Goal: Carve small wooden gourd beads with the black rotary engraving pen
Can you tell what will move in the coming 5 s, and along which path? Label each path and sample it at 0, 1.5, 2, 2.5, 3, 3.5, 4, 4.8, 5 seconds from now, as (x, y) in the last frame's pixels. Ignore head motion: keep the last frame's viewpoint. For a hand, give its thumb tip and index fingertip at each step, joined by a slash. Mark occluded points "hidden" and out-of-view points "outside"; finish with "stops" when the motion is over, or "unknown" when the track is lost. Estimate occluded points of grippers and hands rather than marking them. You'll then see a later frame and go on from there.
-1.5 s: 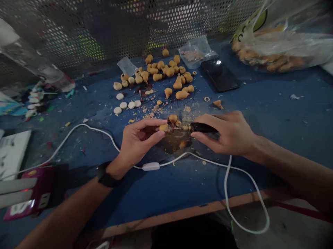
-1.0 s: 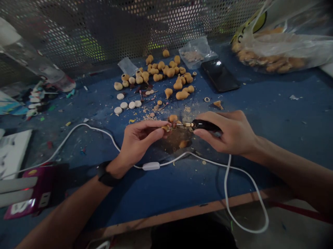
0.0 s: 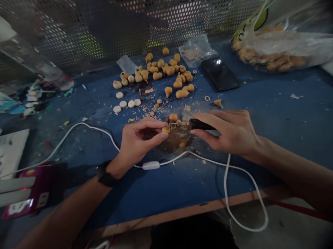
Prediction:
left hand: (173, 134)/(168, 127) (171, 132)/(166, 126) (173, 134)/(167, 129) (172, 135)/(167, 129) (172, 135)/(166, 128) (173, 135)/(166, 128) (174, 135)/(166, 128) (169, 129)/(165, 124) (168, 128)/(164, 122)

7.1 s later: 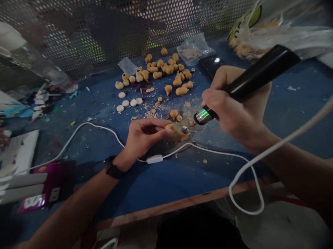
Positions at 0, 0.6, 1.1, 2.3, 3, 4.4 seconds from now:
black rotary engraving pen with white cord: (245, 84) (236, 87) (230, 88) (250, 98) (268, 125) (267, 129)
small wooden gourd bead: (170, 128) (176, 135) (176, 136) (177, 135) stops
left hand: (180, 137)/(170, 125) (188, 145)/(175, 134) (189, 146)/(174, 136) (186, 145)/(177, 134) (189, 147)/(175, 135) (188, 144)/(177, 134)
right hand: (201, 95)/(221, 108) (187, 97)/(215, 111) (187, 95)/(217, 107) (200, 107)/(222, 116) (191, 120)/(224, 131) (204, 120)/(223, 131)

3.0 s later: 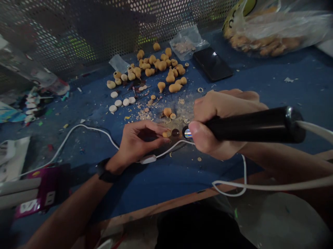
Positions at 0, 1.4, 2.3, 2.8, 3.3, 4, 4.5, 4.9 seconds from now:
right hand: (170, 124)/(207, 133) (187, 122)/(207, 132) (187, 121)/(209, 131) (184, 125)/(208, 132) (185, 124)/(208, 133) (186, 125)/(209, 133) (187, 123)/(212, 135) (190, 120)/(210, 132)

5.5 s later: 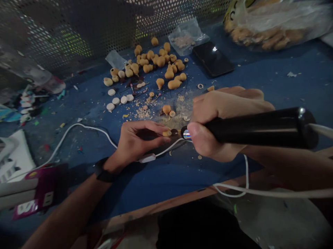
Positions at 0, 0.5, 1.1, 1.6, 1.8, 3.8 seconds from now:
left hand: (177, 144)/(167, 135) (177, 145)/(167, 135) (177, 144)/(167, 135) (180, 145)/(167, 136) (179, 145)/(167, 136) (170, 140)/(160, 139)

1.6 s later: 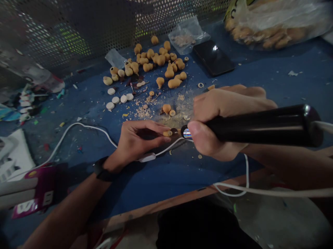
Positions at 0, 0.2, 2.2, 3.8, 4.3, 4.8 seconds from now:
black rotary engraving pen with white cord: (255, 127) (255, 127) hidden hidden (255, 117) (254, 118)
small wooden gourd bead: (168, 133) (168, 134) (162, 131) stops
left hand: (180, 144)/(167, 135) (179, 144)/(167, 135) (170, 139)/(160, 138) (167, 136)/(162, 126) (170, 141)/(161, 127) (172, 142)/(163, 128)

